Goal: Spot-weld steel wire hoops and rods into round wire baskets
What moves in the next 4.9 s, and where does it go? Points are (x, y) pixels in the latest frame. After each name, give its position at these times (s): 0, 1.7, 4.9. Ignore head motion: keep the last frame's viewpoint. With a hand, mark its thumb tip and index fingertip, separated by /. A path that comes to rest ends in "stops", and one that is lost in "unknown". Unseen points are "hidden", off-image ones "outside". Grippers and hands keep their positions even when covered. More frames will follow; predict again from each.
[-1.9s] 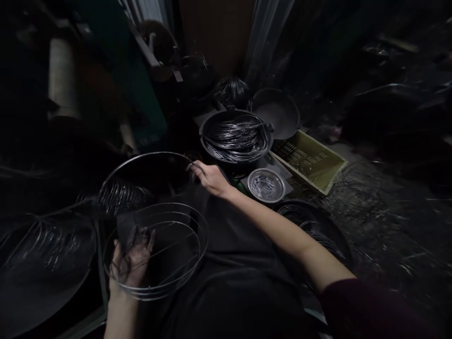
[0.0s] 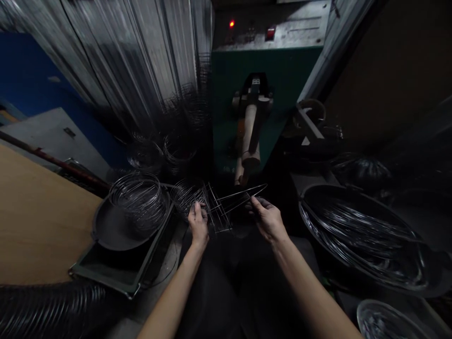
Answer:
round wire basket with hoop handles: (218, 209) (215, 205) (217, 220)
short steel rod: (249, 194) (244, 185) hidden
left hand: (198, 202)/(203, 207) (195, 188)/(201, 193) (198, 212)/(202, 216)
right hand: (252, 197)/(251, 199) (261, 208)/(262, 211) (335, 274)/(330, 272)

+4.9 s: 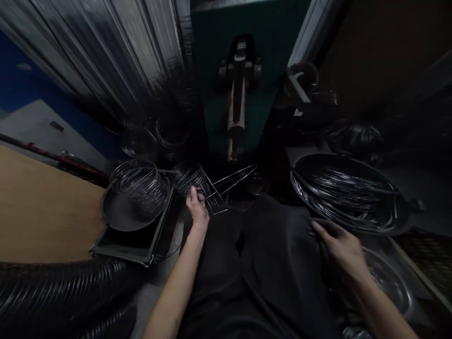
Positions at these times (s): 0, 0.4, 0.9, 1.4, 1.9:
round wire basket with hoop handles: (213, 192) (212, 186) (210, 181) (207, 181) (206, 179)
short steel rod: (310, 221) (242, 170) (237, 163) (236, 164) (235, 158)
left hand: (193, 186)/(198, 190) (191, 180)/(197, 186) (190, 172)/(196, 177) (189, 170)/(195, 175) (188, 167)/(195, 173)
right hand: (314, 223)/(311, 224) (242, 170)/(244, 173) (238, 165)/(243, 166) (235, 163)/(239, 163) (248, 171)/(250, 173)

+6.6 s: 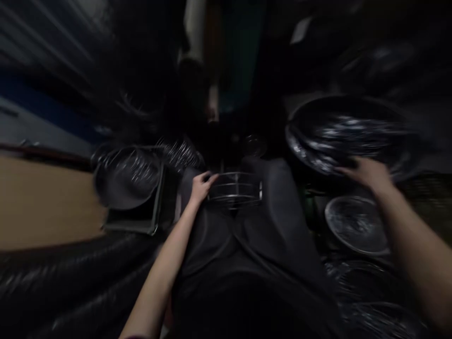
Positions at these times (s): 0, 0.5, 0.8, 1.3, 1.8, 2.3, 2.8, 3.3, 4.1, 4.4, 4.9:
round wire basket: (236, 189) (238, 194) (235, 193) (229, 194) (214, 201) (214, 201) (218, 181) (199, 148) (194, 136) (194, 138) (208, 154)
curved steel wire hoop: hidden hidden hidden hidden (282, 120) (230, 131) (230, 135) (218, 116) (221, 114) (220, 117) (215, 126)
left hand: (215, 177)/(214, 183) (235, 204)/(229, 172) (223, 201)/(214, 177) (214, 203)/(207, 178) (274, 165)/(284, 165) (222, 137)/(229, 134) (220, 185)/(216, 166) (208, 156)/(200, 137) (204, 144)/(186, 121) (204, 143)/(186, 119) (206, 153)/(194, 141)

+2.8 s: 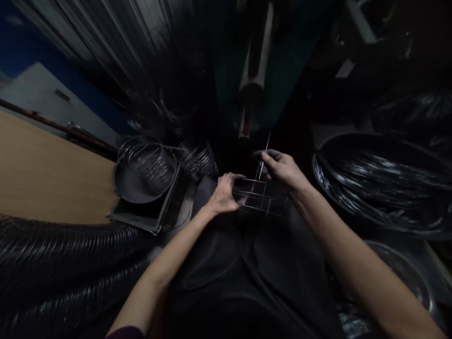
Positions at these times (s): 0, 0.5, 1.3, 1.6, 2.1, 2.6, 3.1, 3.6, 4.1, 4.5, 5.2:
round wire basket: (253, 196) (243, 160) (237, 147) (236, 148) (243, 165) (254, 206) (252, 202) (252, 202) (250, 201) (232, 157) (230, 153)
curved steel wire hoop: (266, 151) (257, 130) (260, 128) (258, 131) (251, 139) (253, 150) (259, 149) (259, 149) (248, 151) (238, 123) (240, 120)
curved steel wire hoop: hidden hidden hidden hidden hidden hidden (353, 157) (298, 156) (262, 158) (258, 122) (250, 124)
left hand: (245, 198)/(245, 179) (241, 167)/(238, 147) (238, 155)/(227, 129) (238, 153)/(227, 127) (238, 164)/(229, 149) (239, 209)/(229, 186) (348, 189)/(345, 177) (297, 180)/(288, 187) (238, 202)/(234, 183) (226, 155)/(222, 139) (225, 151)/(222, 136)
right hand: (256, 152)/(256, 157) (244, 122)/(250, 127) (240, 115)/(250, 120) (241, 114)/(251, 118) (293, 113)/(290, 114) (392, 156)/(405, 170) (380, 101)/(402, 105) (289, 161)/(289, 172) (253, 166)/(255, 164) (248, 117)/(253, 122) (243, 111)/(249, 117)

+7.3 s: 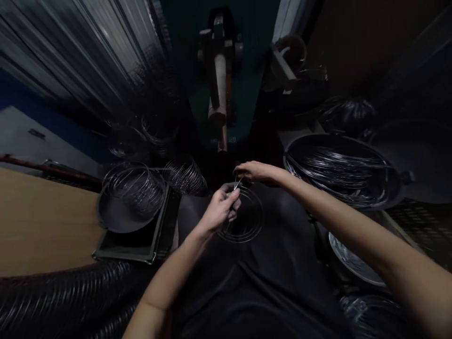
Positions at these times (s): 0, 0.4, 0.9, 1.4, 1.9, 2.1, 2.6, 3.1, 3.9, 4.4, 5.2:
round wire basket: (240, 216) (243, 213) (247, 210) (243, 201) (234, 212) (231, 215) (225, 215) (231, 212) (231, 209) (234, 210) (237, 194)
curved steel wire hoop: (236, 179) (229, 171) (238, 170) (230, 173) (229, 181) (226, 183) (231, 192) (249, 189) (248, 178) (236, 169) (218, 156)
curved steel wire hoop: (241, 179) (238, 173) (243, 169) (237, 170) (242, 187) (238, 188) (235, 186) (252, 183) (253, 171) (247, 161) (231, 153)
left hand: (241, 188)/(240, 184) (224, 183)/(229, 183) (245, 174)/(247, 174) (244, 169)/(233, 175) (235, 174)/(234, 177) (233, 179)/(234, 178) (233, 178)/(233, 179) (252, 165)/(249, 167) (235, 162)/(239, 161) (228, 225)/(231, 205) (230, 200)/(227, 182)
right hand: (241, 176)/(233, 173) (251, 179)/(238, 173) (242, 172)/(238, 172) (238, 164)/(228, 161) (241, 185)/(235, 179) (239, 200)/(231, 191) (232, 216)/(229, 217) (244, 229)/(243, 235) (256, 221)/(246, 211) (247, 193)/(250, 195) (224, 167)/(235, 169)

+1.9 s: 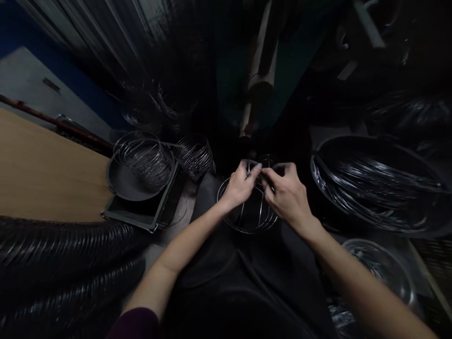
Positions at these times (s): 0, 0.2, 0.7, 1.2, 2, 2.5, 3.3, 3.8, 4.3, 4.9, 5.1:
round wire basket: (247, 207) (244, 210) (235, 208) (240, 205) (241, 202) (244, 204) (251, 187) (254, 208) stops
curved steel wire hoop: (249, 172) (244, 175) (247, 185) (268, 185) (268, 173) (256, 160) (240, 142) (244, 152) stops
curved steel wire hoop: (263, 182) (259, 182) (255, 179) (275, 180) (281, 166) (275, 154) (258, 140) (268, 149) (259, 128) (263, 147) (273, 145)
left hand: (259, 166)/(255, 170) (256, 172)/(256, 170) (256, 171)/(253, 171) (279, 159)/(273, 160) (257, 152)/(261, 151) (236, 217)/(243, 197) (243, 193)/(244, 173) (242, 211)/(246, 193) (241, 217)/(252, 200) (241, 219)/(251, 202) (241, 220)/(252, 204)
right hand: (262, 180)/(256, 172) (257, 196)/(249, 183) (245, 212)/(240, 211) (254, 226)/(251, 231) (270, 221)/(260, 208) (267, 189)/(268, 192) (247, 155)/(257, 159) (268, 161)/(270, 164) (263, 138)/(263, 143) (260, 169)/(259, 170) (267, 171)/(276, 169)

